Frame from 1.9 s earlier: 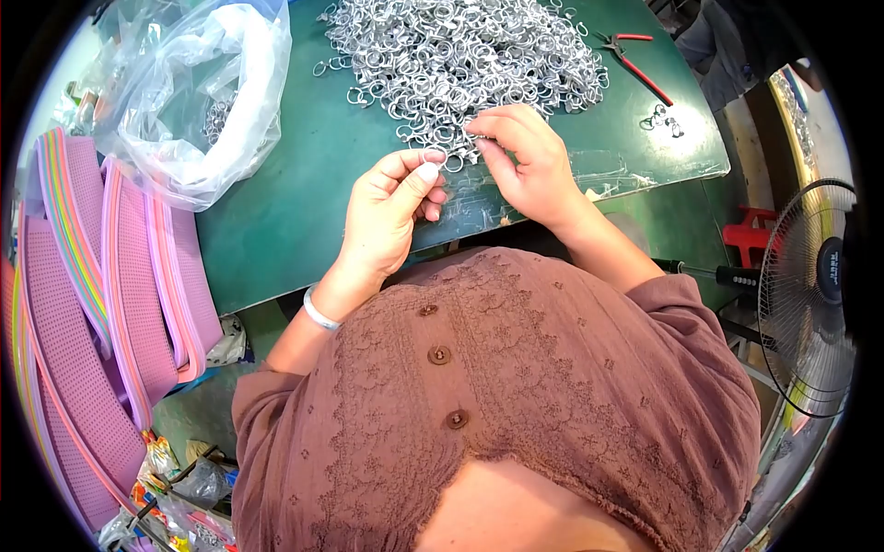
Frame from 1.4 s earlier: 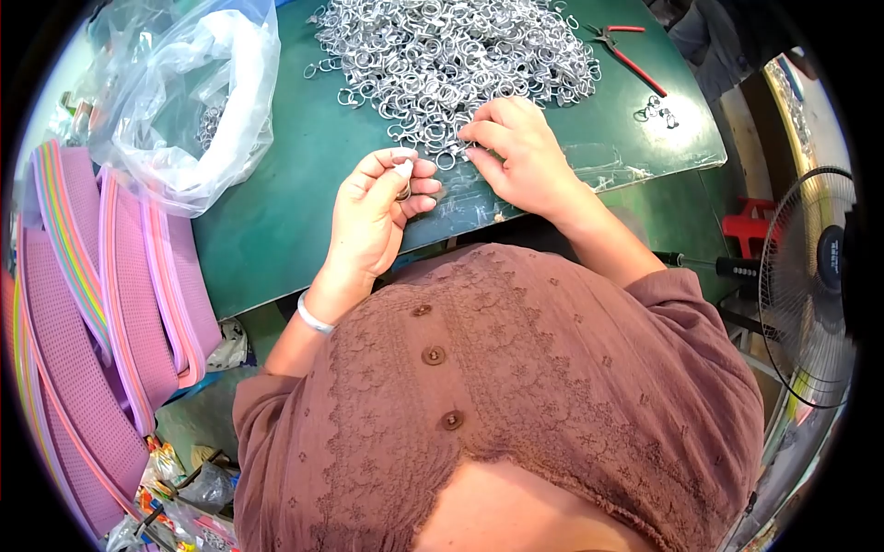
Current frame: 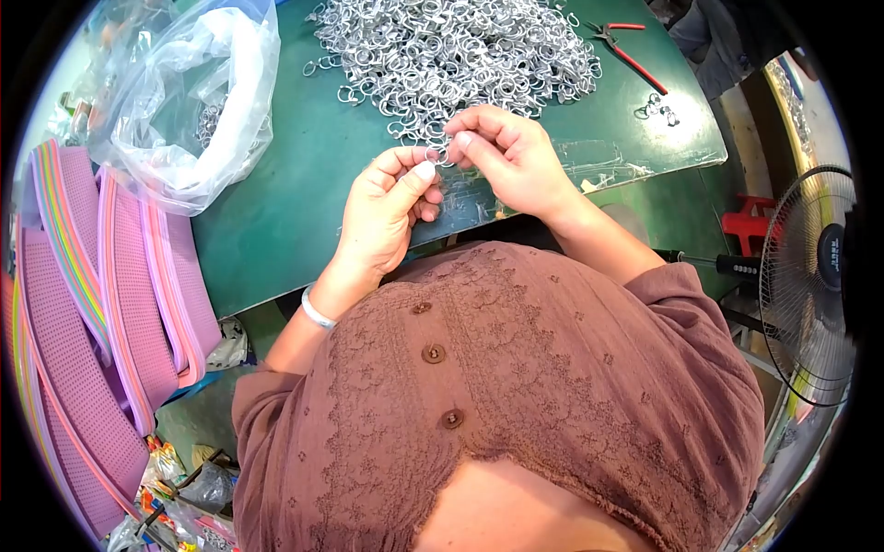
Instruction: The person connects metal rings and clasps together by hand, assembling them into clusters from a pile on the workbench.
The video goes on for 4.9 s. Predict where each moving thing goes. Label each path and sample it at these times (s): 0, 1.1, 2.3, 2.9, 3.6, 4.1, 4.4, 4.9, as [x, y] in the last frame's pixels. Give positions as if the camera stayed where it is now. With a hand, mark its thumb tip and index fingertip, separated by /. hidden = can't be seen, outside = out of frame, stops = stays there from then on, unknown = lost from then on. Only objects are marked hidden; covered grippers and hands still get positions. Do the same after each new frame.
bunch of metal ring clasps: [416, 201] [405, 194] [412, 199] [399, 178] [410, 200] [421, 205] [416, 197] [416, 192]
silver ring clasp: [446, 160] [446, 160] [446, 160] [443, 158] [436, 153] [437, 163] [433, 160] [426, 165]
silver ring clasp: hidden [457, 135] [427, 149] hidden hidden hidden hidden hidden
left hand: [428, 164]/[433, 157] [411, 167]/[419, 158] [422, 158]/[428, 152] [387, 169]/[407, 152] [414, 163]/[427, 167] [430, 163]/[440, 172] [416, 162]/[432, 165] [415, 171]/[431, 153]
right hand: [461, 138]/[450, 135] [465, 130]/[460, 125] [465, 129]/[450, 119] [457, 158]/[456, 149] [451, 159]/[442, 134] [455, 162]/[434, 139] [458, 161]/[442, 133] [478, 136]/[465, 116]

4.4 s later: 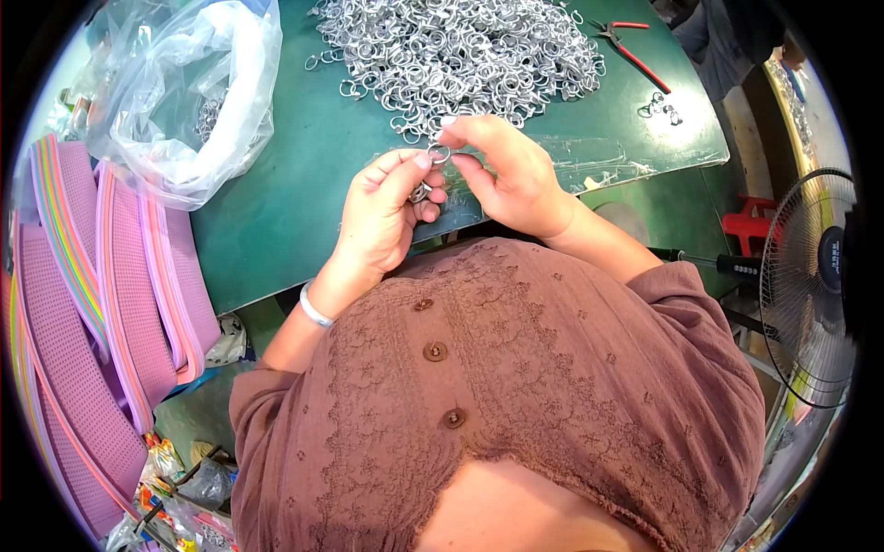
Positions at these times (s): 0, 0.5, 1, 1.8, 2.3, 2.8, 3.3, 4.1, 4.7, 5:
bunch of metal ring clasps: [420, 192] [419, 187] [407, 182] [417, 193] [420, 194] [416, 197] [416, 194] [404, 183] [418, 194] [423, 196]
silver ring clasp: hidden hidden hidden [449, 138] [442, 147] [432, 151] [431, 148] [404, 160] hidden hidden
left hand: [420, 157]/[436, 159] [419, 166]/[435, 147] [397, 155]/[415, 152] [420, 156]/[438, 156] [423, 156]/[439, 159] [428, 153]/[434, 158] [422, 151]/[436, 149] [395, 166]/[418, 143] [426, 156]/[437, 160] [434, 154]/[438, 162]
right hand: [463, 156]/[448, 127] [483, 131]/[470, 110] [473, 138]/[468, 132] [458, 137]/[452, 139] [452, 147]/[446, 146] [450, 159]/[446, 131] [459, 151]/[454, 125] [473, 140]/[465, 124] [464, 147]/[468, 141] [459, 154]/[457, 149]

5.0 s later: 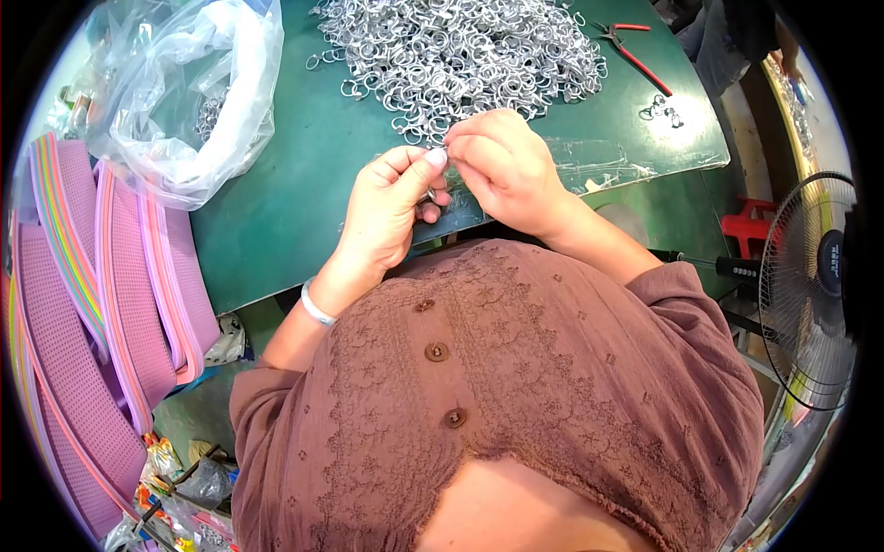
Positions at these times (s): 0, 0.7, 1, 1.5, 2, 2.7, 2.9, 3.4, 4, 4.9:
bunch of metal ring clasps: [425, 197] [414, 198] [356, 163] hidden hidden hidden hidden hidden hidden hidden
bunch of metal ring clasps: hidden hidden hidden hidden hidden hidden hidden [375, 170] [392, 191] hidden
silver ring clasp: hidden hidden hidden [447, 129] [431, 139] [419, 145] [410, 144] hidden hidden hidden
left hand: [437, 155]/[440, 163] [425, 161]/[434, 152] [333, 137]/[368, 117] [239, 78]/[225, 61] [415, 145]/[425, 144] [408, 149]/[417, 146] [399, 149]/[411, 145] [381, 165]/[394, 140] [401, 158]/[416, 153] [408, 162]/[420, 149]
right hand: [462, 156]/[460, 150] [475, 137]/[468, 125] [464, 139]/[456, 130] [463, 137]/[456, 129] [446, 151]/[436, 144] [460, 135]/[447, 115] [465, 129]/[457, 115] [445, 149]/[445, 142] [439, 153]/[438, 146] [457, 137]/[449, 121]

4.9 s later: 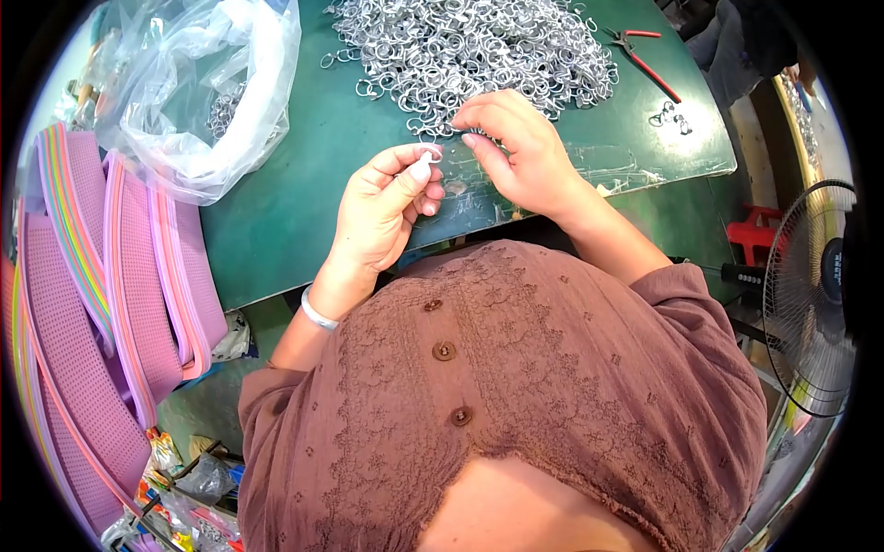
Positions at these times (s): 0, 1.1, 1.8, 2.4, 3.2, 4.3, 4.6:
bunch of metal ring clasps: hidden [397, 188] [383, 191] [401, 202] [385, 193] [391, 202] [393, 205]
left hand: [424, 163]/[436, 150] [438, 178]/[434, 154] [383, 164]/[394, 155] [413, 161]/[422, 164] [409, 176]/[415, 160] [395, 164]/[405, 161] [402, 166]/[409, 160]
right hand: [473, 139]/[466, 123] [452, 172]/[441, 159] [433, 139]/[428, 131] [439, 151]/[434, 140] [421, 137]/[423, 130] [432, 148]/[424, 138] [437, 143]/[430, 139]

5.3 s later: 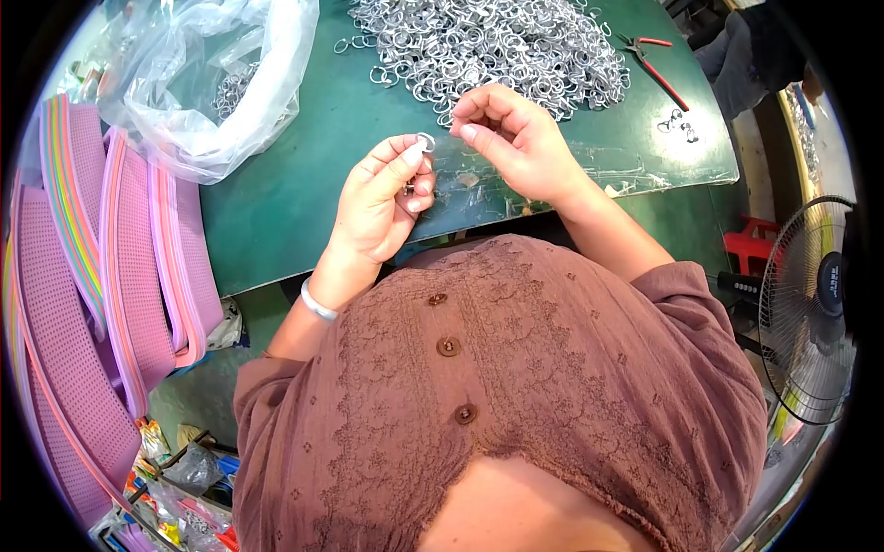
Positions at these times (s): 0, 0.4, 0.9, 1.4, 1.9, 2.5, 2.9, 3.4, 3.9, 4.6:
silver ring clasp: [424, 142] [414, 145] [402, 147] hidden hidden hidden hidden hidden hidden hidden
silver ring clasp: hidden hidden hidden [453, 122] [447, 139] [450, 147] [441, 140] [430, 146] [422, 150] hidden
left hand: [412, 151]/[421, 144] [401, 152]/[415, 146] [396, 150]/[410, 146] [390, 147]/[413, 143] [429, 150]/[433, 144] [437, 155]/[443, 149] [433, 150]/[437, 149] [423, 156]/[435, 147] [415, 157]/[432, 145] [415, 149]/[425, 150]

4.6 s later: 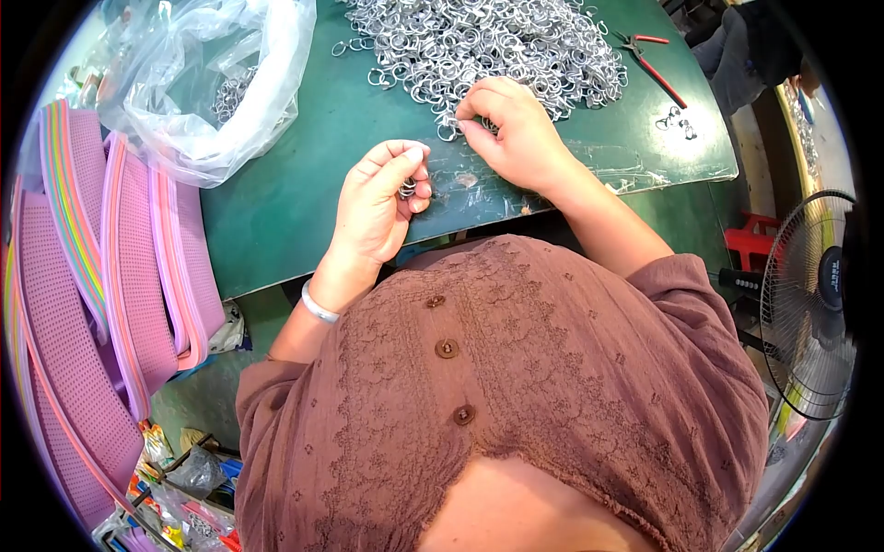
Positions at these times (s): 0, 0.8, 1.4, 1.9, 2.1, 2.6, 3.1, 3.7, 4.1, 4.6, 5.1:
bunch of metal ring clasps: [407, 188] [419, 191] [414, 187] [402, 178] [409, 184] [420, 188] [419, 188] [401, 184] [408, 179] [416, 190] [423, 196]
silver ring clasp: [457, 121] [440, 140] [429, 145] hidden hidden hidden hidden hidden hidden hidden hidden
silver ring clasp: hidden hidden hidden hidden [448, 126] [446, 137] [434, 136] [407, 159] hidden hidden hidden
silver ring clasp: hidden hidden hidden hidden hidden hidden [449, 118] [448, 117] [438, 124] [451, 131] [455, 138]
left hand: [413, 150]/[423, 151] [427, 144]/[441, 148] [418, 152]/[436, 143] [392, 150]/[419, 146] [413, 151]/[426, 153] [430, 147]/[438, 150] [426, 147]/[440, 141] [404, 159]/[423, 139] [408, 146]/[423, 147] [427, 149]/[438, 143] [441, 155]/[448, 147]
right hand: [469, 124]/[468, 120] [459, 151]/[454, 143] [480, 125]/[468, 113] [465, 135]/[459, 128] [462, 133]/[455, 122] [455, 135]/[449, 136] [468, 125]/[460, 104] [465, 115]/[456, 107] [458, 132]/[455, 125] [468, 123]/[462, 122] [461, 130]/[458, 135]

